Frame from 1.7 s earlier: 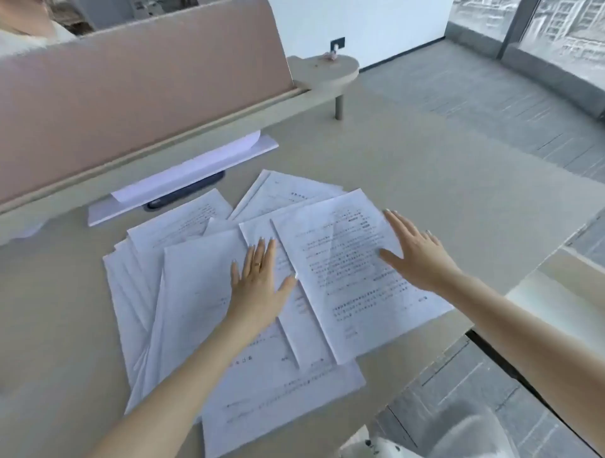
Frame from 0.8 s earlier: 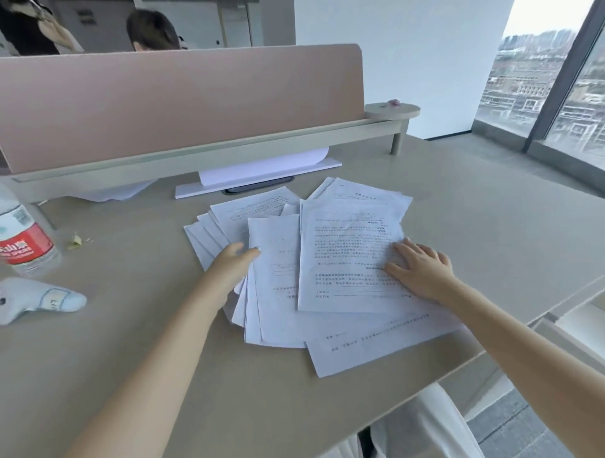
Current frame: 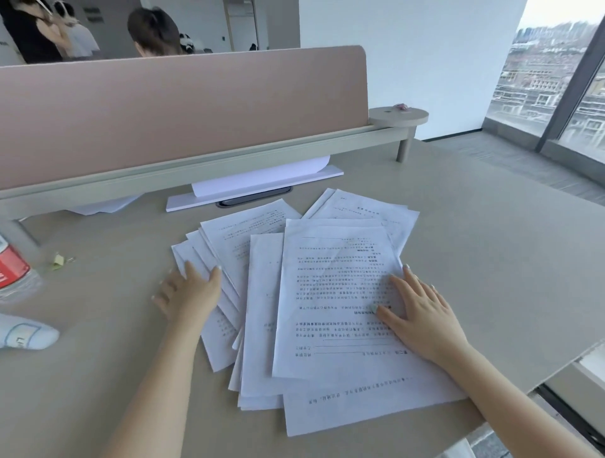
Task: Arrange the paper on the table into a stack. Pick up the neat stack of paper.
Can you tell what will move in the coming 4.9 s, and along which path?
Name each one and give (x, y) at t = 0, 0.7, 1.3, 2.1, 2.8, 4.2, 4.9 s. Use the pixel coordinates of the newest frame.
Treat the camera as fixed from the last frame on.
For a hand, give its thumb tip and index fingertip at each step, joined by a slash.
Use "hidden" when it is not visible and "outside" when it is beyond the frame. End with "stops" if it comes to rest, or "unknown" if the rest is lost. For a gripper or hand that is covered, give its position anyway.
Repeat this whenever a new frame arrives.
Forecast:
stack of printed white paper: (317, 302) (326, 301) (326, 308) (345, 308) (350, 303) (416, 156) (471, 109)
left hand: (215, 266)/(187, 264) (246, 258)/(252, 250) (244, 267)/(215, 260) (288, 235)/(259, 236) (299, 203)/(314, 218) (374, 99)/(363, 93) (412, 89)/(404, 97)
right hand: (375, 302)/(387, 268) (373, 298)/(388, 265) (381, 282)/(396, 253) (381, 274)/(400, 246) (389, 268)/(395, 246) (457, 126)/(450, 133) (539, 94)/(533, 94)

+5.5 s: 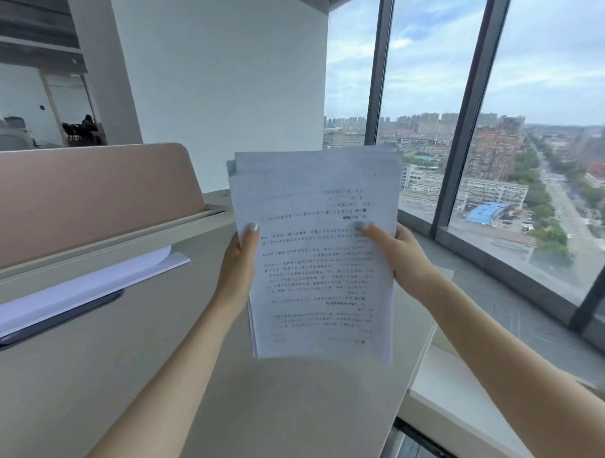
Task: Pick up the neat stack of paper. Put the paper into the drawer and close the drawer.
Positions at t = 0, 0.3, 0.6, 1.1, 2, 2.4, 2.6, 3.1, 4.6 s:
stack of printed white paper: (319, 253) (332, 246) (333, 276) (331, 281) (378, 304) (484, 340) (506, 352) (533, 397) (488, 405)
left hand: (257, 222)/(269, 217) (269, 228)/(283, 222) (275, 239)/(282, 238) (266, 241)/(281, 234) (339, 289)/(351, 282) (443, 326)/(447, 321) (475, 349)/(475, 341) (536, 425)/(518, 427) outside/(470, 438)
right hand: (359, 224)/(354, 223) (369, 239)/(363, 237) (382, 254)/(371, 251) (375, 265)/(367, 261) (424, 306)/(411, 297) outside/(569, 362) outside/(586, 383) outside (568, 415)/(582, 394)

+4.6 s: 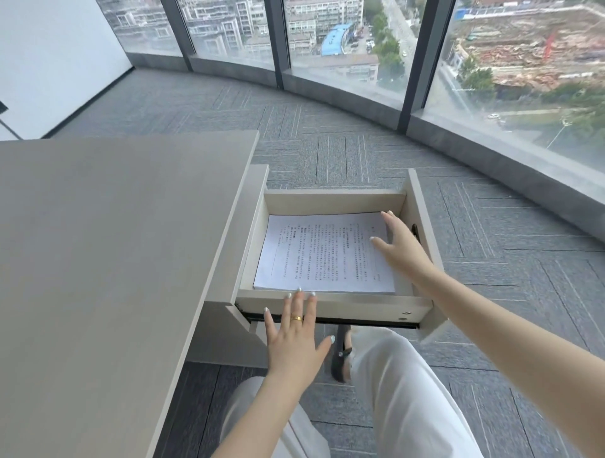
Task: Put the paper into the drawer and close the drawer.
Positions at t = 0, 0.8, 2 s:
beige wooden drawer: (336, 260) (336, 260) (265, 273)
left hand: (330, 336)/(307, 301) (207, 309)/(194, 271) (192, 306)/(200, 273)
right hand: (373, 238)/(383, 211) (444, 347)/(445, 299) (306, 328)/(276, 288)

